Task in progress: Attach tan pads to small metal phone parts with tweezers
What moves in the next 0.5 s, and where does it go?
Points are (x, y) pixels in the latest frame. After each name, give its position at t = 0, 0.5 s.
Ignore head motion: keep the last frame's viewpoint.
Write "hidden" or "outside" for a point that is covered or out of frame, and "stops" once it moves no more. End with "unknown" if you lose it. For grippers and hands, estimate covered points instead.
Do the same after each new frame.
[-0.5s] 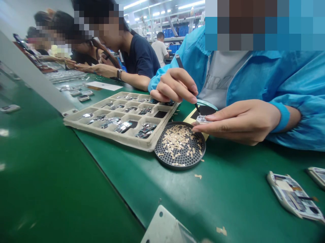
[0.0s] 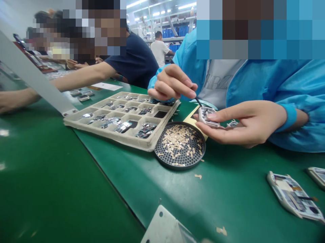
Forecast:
black tweezers: (192, 91) (140, 101)

